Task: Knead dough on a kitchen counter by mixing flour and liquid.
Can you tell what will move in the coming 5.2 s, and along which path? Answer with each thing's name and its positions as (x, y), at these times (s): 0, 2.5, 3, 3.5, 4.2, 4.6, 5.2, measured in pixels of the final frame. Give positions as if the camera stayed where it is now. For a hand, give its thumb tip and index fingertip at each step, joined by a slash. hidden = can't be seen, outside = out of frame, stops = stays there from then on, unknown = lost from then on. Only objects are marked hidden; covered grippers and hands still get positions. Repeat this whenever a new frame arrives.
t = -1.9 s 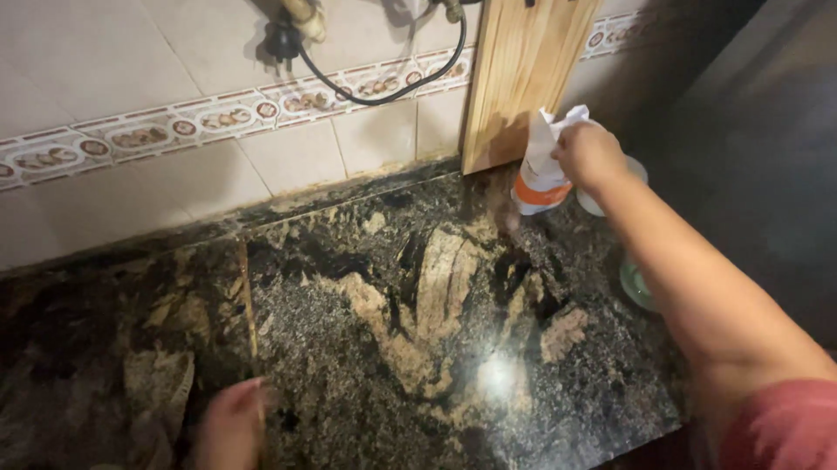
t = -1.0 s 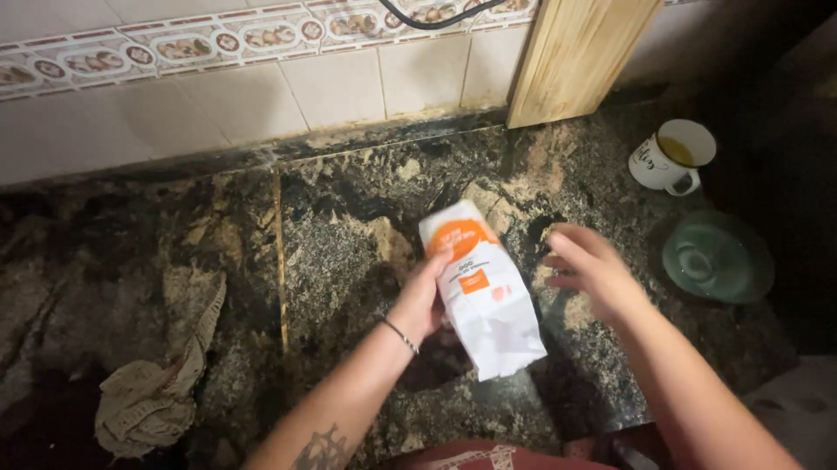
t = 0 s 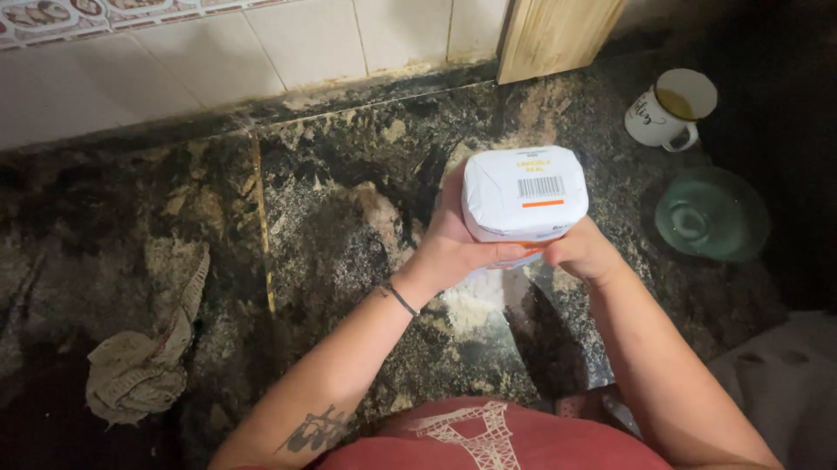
white and orange flour bag: (523, 206) hidden (445, 237) (334, 287) (195, 316) (170, 317) (136, 335)
left hand: (529, 256)/(482, 156) outside (113, 308)/(141, 308) (302, 342)/(323, 310) (231, 360)/(197, 334) (216, 348)/(177, 332) (197, 354)/(163, 344)

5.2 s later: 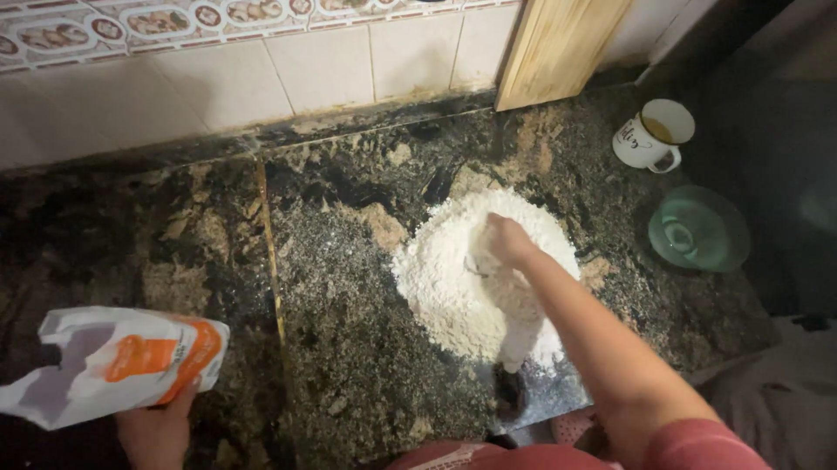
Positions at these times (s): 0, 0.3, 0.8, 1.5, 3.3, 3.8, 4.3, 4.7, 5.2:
white and orange flour bag: (124, 364) (158, 348) stops
white enamel mug: (653, 134) (653, 134) (653, 134) (653, 134) (651, 124) (631, 139) (598, 182) (591, 193) (584, 195)
left hand: (196, 380)/(159, 371) (198, 419)/(151, 411) (312, 346)/(298, 323) (316, 339)/(304, 327) stops
right hand: (498, 248)/(486, 218) (489, 294)/(470, 286) (465, 266)/(455, 262) (515, 252)/(501, 248) (616, 167)/(625, 170) (640, 159)/(638, 161) (623, 211)/(622, 220) (619, 221)/(614, 230) (616, 221)/(610, 231)

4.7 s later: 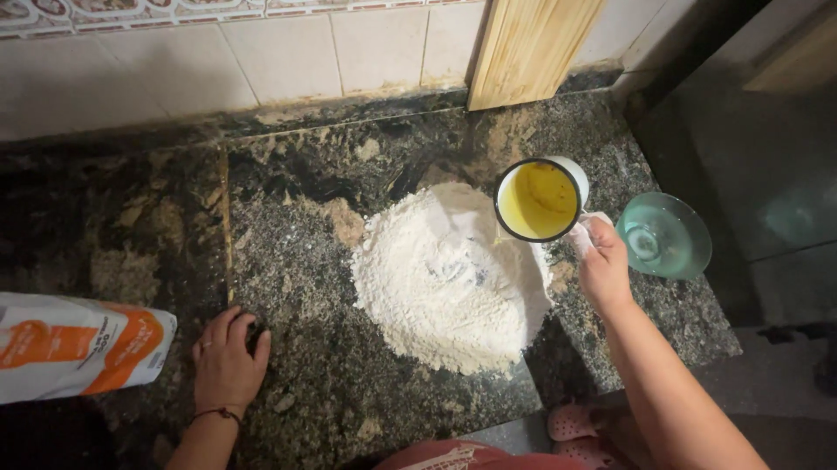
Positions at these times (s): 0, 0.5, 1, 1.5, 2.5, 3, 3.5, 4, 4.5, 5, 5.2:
white enamel mug: (541, 198) (531, 199) (516, 191) (513, 198) (583, 149) (606, 115) stops
green glass bowl: (663, 236) (663, 236) (663, 236) (663, 236) (663, 236) (663, 236) (662, 240) (641, 227) (564, 213) (539, 212) (534, 211)
right hand: (571, 228)/(567, 237) (563, 228)/(559, 238) (549, 220)/(541, 227) (545, 226)/(540, 234) (604, 166)/(605, 174) (624, 138)/(623, 145) (658, 282)/(658, 273) (640, 262)/(637, 253) (582, 253)/(576, 227) (561, 250)/(561, 223) (557, 248)/(551, 220)

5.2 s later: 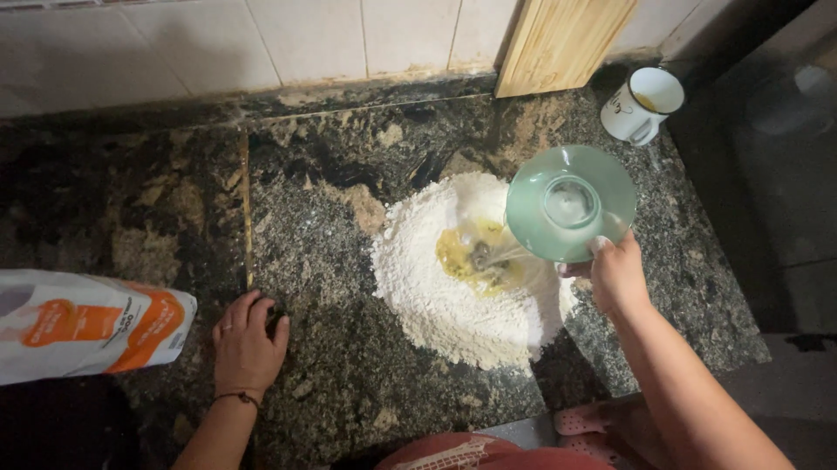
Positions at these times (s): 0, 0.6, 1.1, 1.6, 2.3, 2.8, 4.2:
green glass bowl: (570, 204) (576, 192) (576, 190) (577, 191) (580, 192) (683, 223) (681, 218)
right hand: (591, 243)/(585, 214) (601, 236)/(599, 206) (601, 232)/(597, 206) (600, 231)/(600, 206) (604, 239)/(589, 226) (683, 264)/(688, 257) (442, 288)/(435, 259)

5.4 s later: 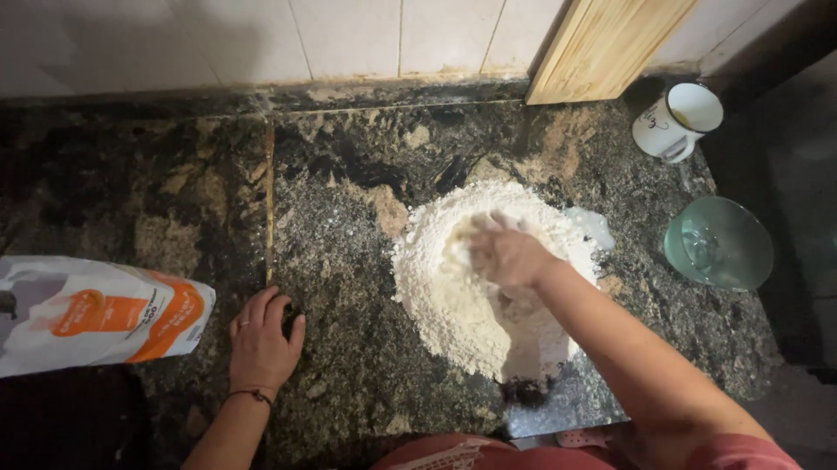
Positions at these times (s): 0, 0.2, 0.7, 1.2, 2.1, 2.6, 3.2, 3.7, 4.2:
left hand: (300, 318)/(289, 302) (300, 319)/(289, 301) (302, 318)/(288, 301) (301, 318)/(289, 302) (300, 317)/(287, 300) (324, 307)/(311, 290) (331, 274)/(313, 249) stops
right hand: (476, 268)/(459, 252) (495, 266)/(494, 275) (458, 267)/(444, 251) (483, 308)/(465, 295) (518, 298)/(505, 245) (535, 285)/(521, 249) (456, 316)/(447, 281) (456, 314)/(445, 277) (483, 291)/(487, 264)

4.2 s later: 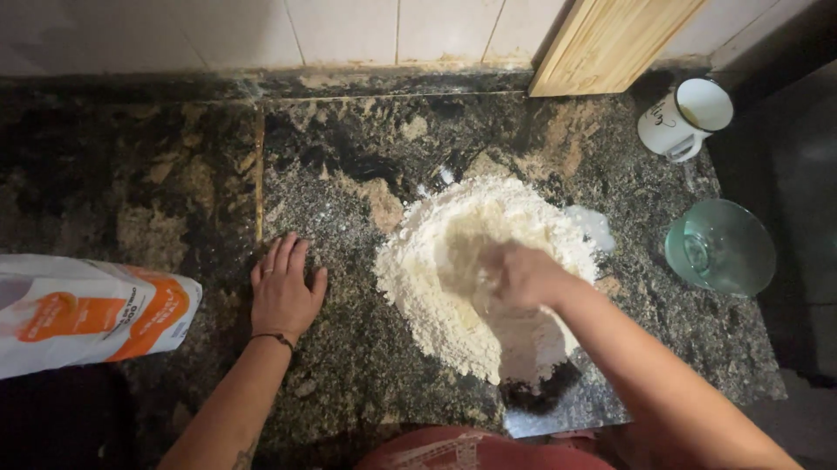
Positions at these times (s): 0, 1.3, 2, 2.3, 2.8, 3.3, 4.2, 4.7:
right hand: (479, 292)/(483, 264) (517, 340)/(525, 278) (486, 299)/(483, 260) (460, 281)/(453, 254) (494, 291)/(487, 252) (504, 300)/(498, 262) (510, 287)/(489, 243) (495, 270)/(500, 225)

